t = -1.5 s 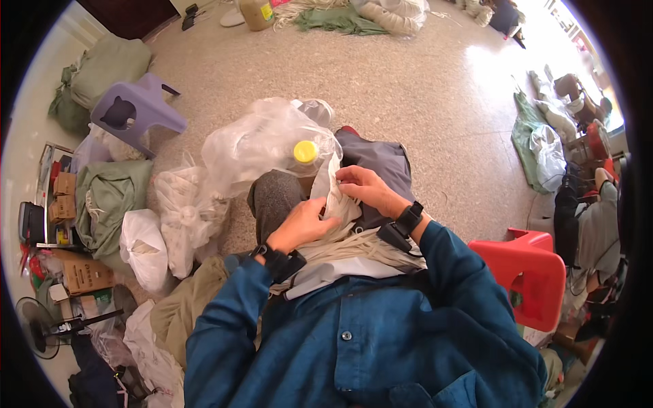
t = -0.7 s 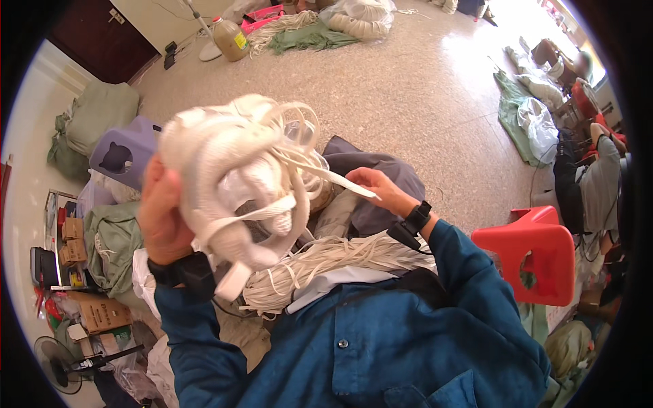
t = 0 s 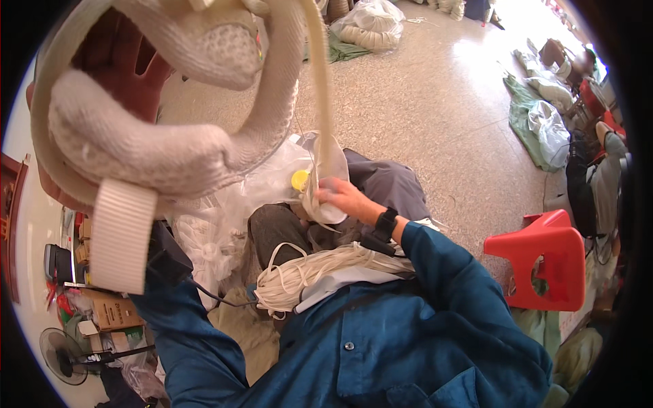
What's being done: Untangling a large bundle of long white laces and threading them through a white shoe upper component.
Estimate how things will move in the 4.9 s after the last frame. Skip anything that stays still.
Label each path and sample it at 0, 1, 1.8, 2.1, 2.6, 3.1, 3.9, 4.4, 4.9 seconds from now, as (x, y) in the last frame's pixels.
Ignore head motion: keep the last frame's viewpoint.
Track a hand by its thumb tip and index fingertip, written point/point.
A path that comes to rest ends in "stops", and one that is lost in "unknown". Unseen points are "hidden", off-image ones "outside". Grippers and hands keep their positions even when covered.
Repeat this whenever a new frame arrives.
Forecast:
stack of laced white shoe uppers: (168, 102) (138, 109) (323, 136) (349, 155) (369, 170) (389, 160) (427, 222) (433, 213) hidden
single laced white shoe upper: (326, 178) (368, 165) hidden hidden hidden hidden hidden hidden hidden
left hand: (75, 127)/(98, 98) (87, 129)/(116, 91) (268, 170)/(290, 151) (305, 185)/(324, 172) (349, 192)/(338, 163) (370, 193)/(351, 156) (311, 231)/(312, 221) (330, 256)/(317, 250) (335, 247)/(329, 242)
right hand: (317, 193)/(316, 189) (339, 193)/(355, 166) (362, 149)/(343, 132) (372, 174)/(357, 155) (379, 197)/(368, 173) (396, 185)/(383, 168) (438, 232)/(434, 225) (434, 240)/(432, 234) (415, 159)/(412, 151)

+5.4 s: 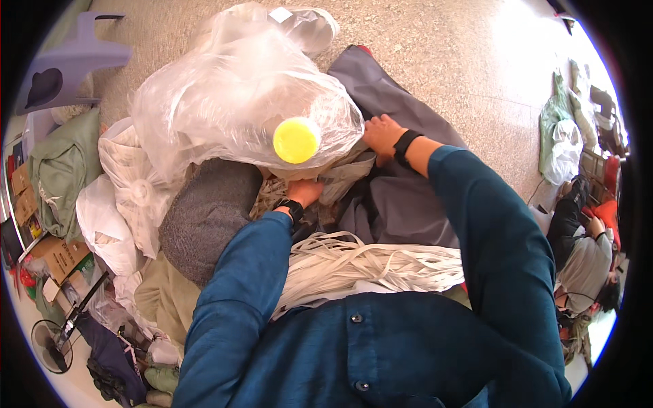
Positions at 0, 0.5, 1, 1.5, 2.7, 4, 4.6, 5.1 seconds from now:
stack of unlaced white shoe uppers: (345, 171) (340, 179) (354, 239) outside (381, 298) (216, 320) (333, 296) (314, 232)
grey-purple cloth: (403, 184) (403, 184) (403, 184) (403, 184) (403, 184) (404, 208) (406, 183) (406, 183)
left hand: (323, 182)/(315, 170) (317, 183)/(314, 170) (279, 211)/(271, 202) unknown
right hand: (380, 160)/(366, 135) (363, 171)/(359, 165) (392, 223)/(388, 209) (457, 322)/(472, 295) (459, 194)/(434, 180) (438, 205)/(435, 177) (414, 251)/(376, 199) (339, 255)/(345, 199)

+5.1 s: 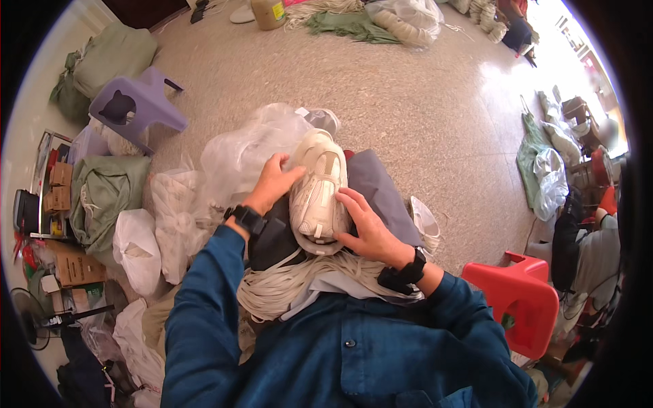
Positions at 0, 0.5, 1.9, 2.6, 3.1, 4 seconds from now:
large bundle of long white laces: (316, 273) (316, 273) (306, 280) (291, 285) (291, 301) (299, 264)
left hand: (301, 167)/(286, 157) (296, 212)/(298, 199) (268, 313)/(260, 271) (255, 297)/(271, 275) (252, 308)/(271, 270) (259, 265)/(295, 267)
right hand: (337, 237)/(338, 195) (335, 217)/(334, 187) (375, 295)/(362, 263) (401, 253)/(396, 231) (284, 274)/(271, 265) (346, 266)/(327, 257)

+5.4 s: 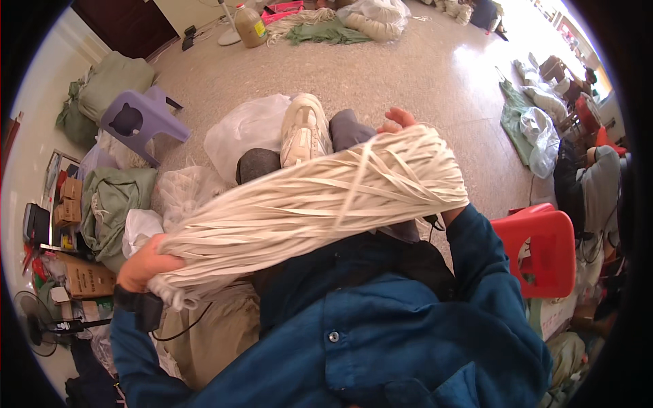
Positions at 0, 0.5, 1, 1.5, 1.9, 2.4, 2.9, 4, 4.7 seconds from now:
large bundle of long white laces: (316, 204) (341, 204) (344, 190) (369, 176) (354, 166) (349, 167) (332, 185) (310, 193) (279, 180)
left hand: (184, 265)/(199, 245) (226, 251)/(239, 235) (254, 222)/(249, 188) (332, 189)/(335, 159) (346, 158)/(338, 156) (343, 154)/(334, 152) (352, 231)/(367, 189) (262, 233)/(245, 191) (238, 196)/(238, 168)
right hand: (385, 122)/(386, 110) (403, 171)/(399, 159) (409, 197)/(403, 188) (437, 178)/(426, 180) (395, 214)/(395, 210) (367, 271)/(362, 275) (446, 215)/(444, 224) (323, 213)/(316, 209) (296, 236)/(278, 234)

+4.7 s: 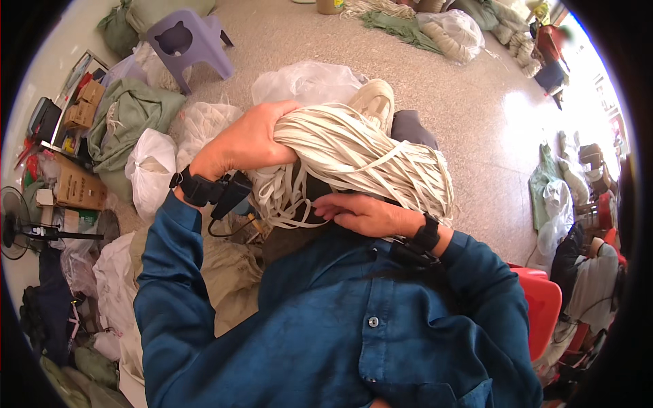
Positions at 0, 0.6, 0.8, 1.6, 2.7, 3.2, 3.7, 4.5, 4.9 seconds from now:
large bundle of long white laces: (352, 153) (358, 158) (365, 168) (407, 193) (394, 197) (388, 168) (372, 140) (376, 133) (377, 126)
left hand: (302, 152)/(311, 123) (298, 158)/(304, 131) (294, 190)/(311, 157) (396, 185)/(388, 145) (326, 229)/(327, 194) (330, 198)/(342, 178) (312, 130)/(334, 147) (323, 121)/(344, 142) (318, 113)/(341, 137)
right hand: (338, 214)/(318, 206) (318, 189)/(315, 172) (376, 170)/(352, 157) (411, 189)/(405, 171) (445, 237)/(435, 223) (447, 176)/(436, 164) (469, 161)/(463, 150) (324, 205)/(314, 181) (378, 199)/(362, 175)

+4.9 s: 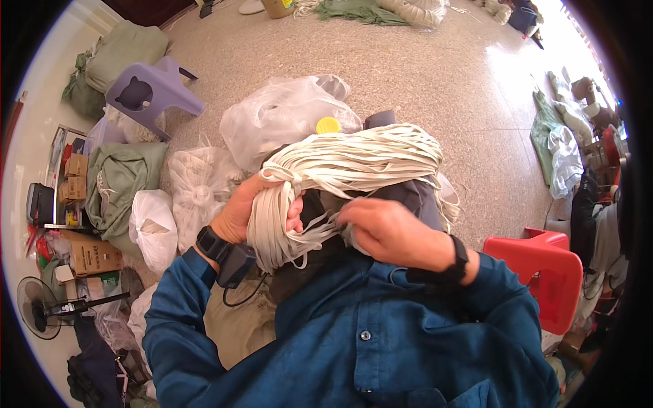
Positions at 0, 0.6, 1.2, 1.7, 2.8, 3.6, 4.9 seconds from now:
large bundle of long white laces: (342, 161) (341, 177) (412, 124) (355, 169) (313, 162) (353, 246) (370, 242)
left hand: (274, 170)/(307, 184) (301, 229)/(325, 215) (238, 126)/(304, 142) (256, 186)/(317, 197) (137, 265)/(144, 243) (290, 305)/(293, 289) (331, 210)/(330, 205)
right hand: (362, 237)/(340, 216) (358, 159)/(349, 126) (477, 169)/(472, 169) (353, 206)/(340, 188) (426, 162)/(421, 160) (481, 231)/(475, 237) (365, 182)/(364, 181)

